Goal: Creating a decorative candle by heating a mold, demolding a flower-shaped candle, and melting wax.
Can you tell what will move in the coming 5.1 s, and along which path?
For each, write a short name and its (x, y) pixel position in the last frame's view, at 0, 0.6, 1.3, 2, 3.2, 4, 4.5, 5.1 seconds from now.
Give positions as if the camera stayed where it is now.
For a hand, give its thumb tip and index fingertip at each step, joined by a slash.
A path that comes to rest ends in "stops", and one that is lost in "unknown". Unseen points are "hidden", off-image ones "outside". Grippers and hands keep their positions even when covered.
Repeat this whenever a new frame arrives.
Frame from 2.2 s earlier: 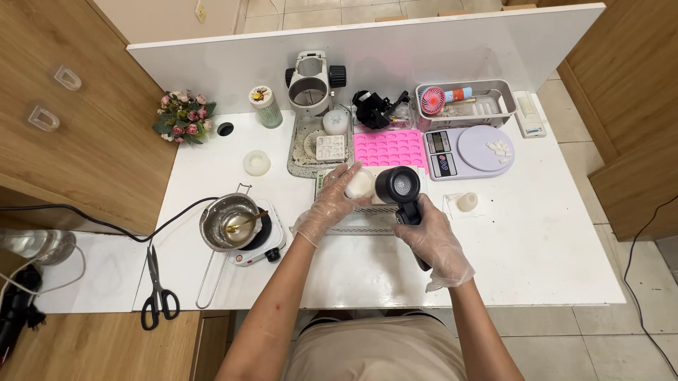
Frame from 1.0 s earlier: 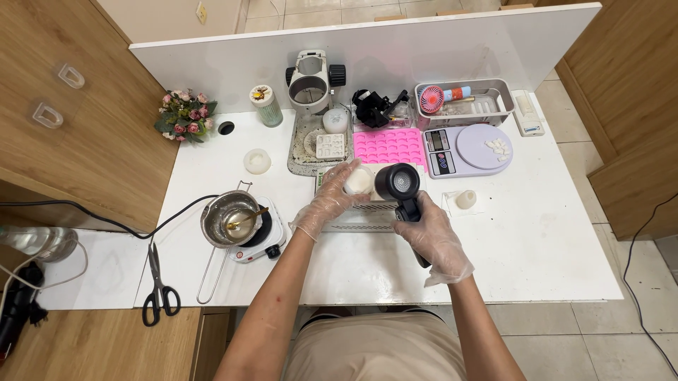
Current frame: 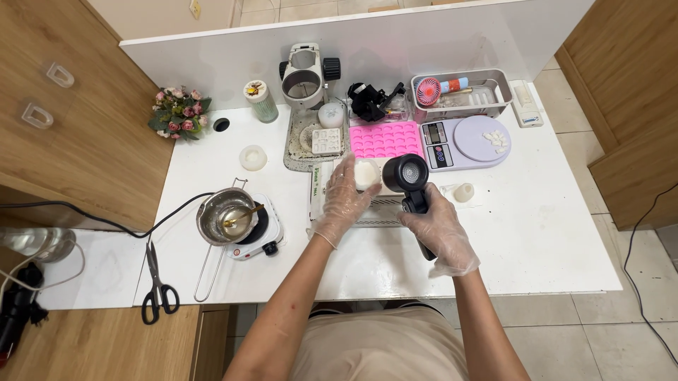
black handheld blower: (412, 193) (410, 193) (410, 194) (411, 193) (413, 192) (419, 191) (426, 191) (426, 191)
left hand: (381, 188)/(351, 152) (384, 191)/(345, 150) (381, 185)/(345, 150) (384, 194)/(342, 149) (385, 190)/(344, 146) (387, 179)/(360, 138) (396, 188)/(359, 144) (371, 186)/(353, 139)
right hand: (399, 216)/(413, 195) (397, 217)/(412, 197) (398, 217)/(412, 197) (398, 218)/(412, 196) (400, 217)/(414, 196) (406, 216)/(419, 196) (413, 213)/(426, 195) (413, 216)/(426, 195)

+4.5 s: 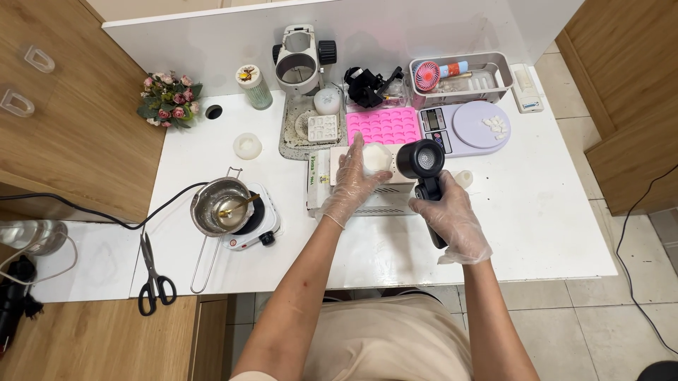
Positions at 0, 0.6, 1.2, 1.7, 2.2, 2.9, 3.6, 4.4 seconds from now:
left hand: (395, 177)/(356, 131) (368, 174)/(350, 125) (396, 176)/(354, 130) (393, 176)/(354, 129) (403, 174)/(360, 128) (399, 182)/(364, 135) (406, 175)/(360, 127) (402, 179)/(367, 125)

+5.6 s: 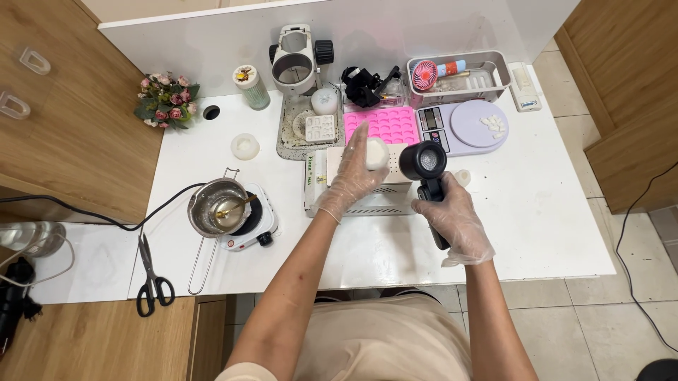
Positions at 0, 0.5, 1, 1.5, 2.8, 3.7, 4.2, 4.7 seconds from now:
round white candle mold: (375, 155) (376, 154) (379, 154) (382, 158) (388, 161) stops
left hand: (383, 170)/(364, 119) (390, 175)/(362, 129) (391, 171)/(360, 119) (398, 177)/(365, 129) (400, 183)/(378, 135) (407, 169)/(383, 134) (409, 188)/(382, 134) (398, 175)/(380, 120)

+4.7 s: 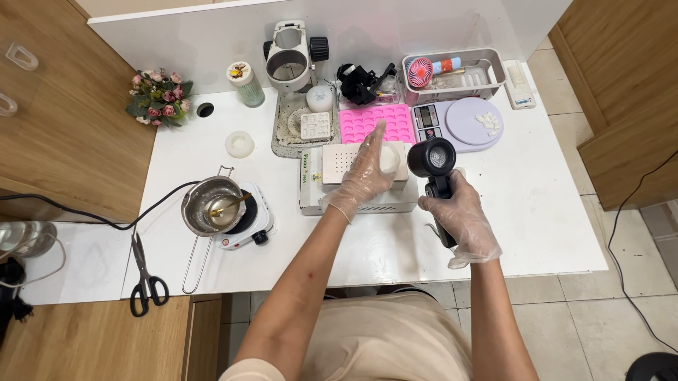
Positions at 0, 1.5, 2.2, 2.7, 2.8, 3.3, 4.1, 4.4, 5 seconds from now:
black handheld blower: (436, 178) (435, 178) (438, 178) (438, 176) (439, 176) (439, 176) (435, 178) (440, 176) (419, 180)
left hand: (396, 172)/(378, 117) (402, 179)/(370, 127) (403, 171)/(383, 117) (416, 183)/(373, 128) (415, 185)/(370, 128) (398, 168)/(375, 121) (409, 162)/(371, 128) (407, 175)/(368, 125) (396, 185)/(351, 153)
right hand: (421, 202)/(435, 178) (419, 203)/(433, 183) (422, 201)/(436, 180) (423, 201)/(438, 182) (424, 201)/(439, 184) (423, 200)/(438, 180) (420, 202)/(434, 184) (425, 202)/(441, 180) (394, 199)/(415, 181)

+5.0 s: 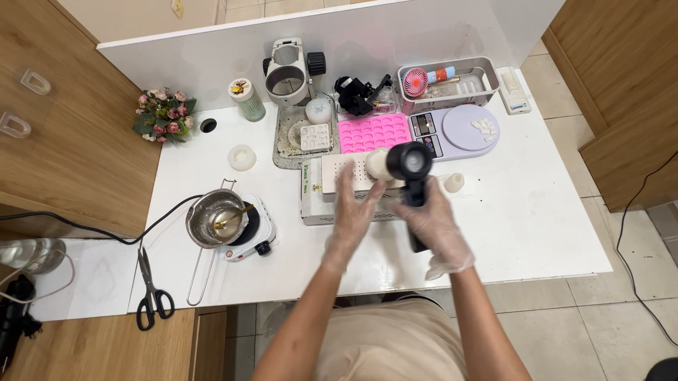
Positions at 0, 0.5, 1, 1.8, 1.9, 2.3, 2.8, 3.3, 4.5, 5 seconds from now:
black handheld blower: (413, 185) (315, 213) (300, 223) (320, 208) (323, 201) (334, 197) (324, 202) stops
round white candle mold: (379, 165) (379, 164) (356, 170) (360, 169) stops
left hand: (391, 191)/(347, 162) (297, 204)/(326, 209) (303, 212)/(315, 217) (322, 197)/(333, 206) (326, 191)/(335, 201) (341, 187)/(346, 198) (330, 192)/(336, 203) stops
right hand: (390, 205)/(410, 186) (368, 192)/(400, 146) (342, 183)/(364, 149) (368, 151)/(367, 162) (371, 154)/(370, 166) (363, 157)/(360, 162) (364, 161)/(362, 162) (369, 157)/(370, 165) (373, 152)/(379, 171) (370, 152)/(370, 158)

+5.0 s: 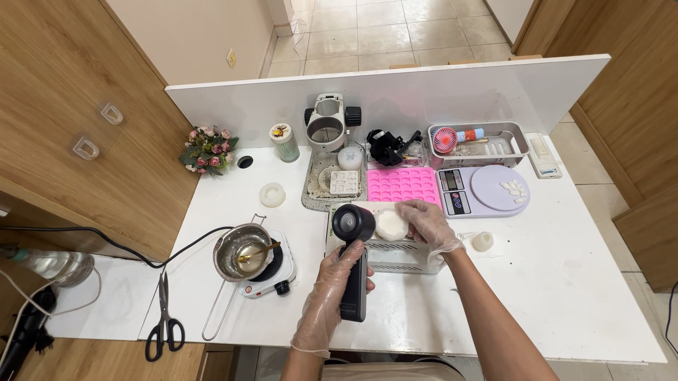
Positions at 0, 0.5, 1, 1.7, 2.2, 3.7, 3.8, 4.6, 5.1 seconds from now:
right hand: (400, 206)/(400, 211) (401, 204)/(405, 225) (399, 206)/(398, 223) (412, 206)/(413, 226) (409, 205)/(409, 223) (399, 208)/(401, 218) stops

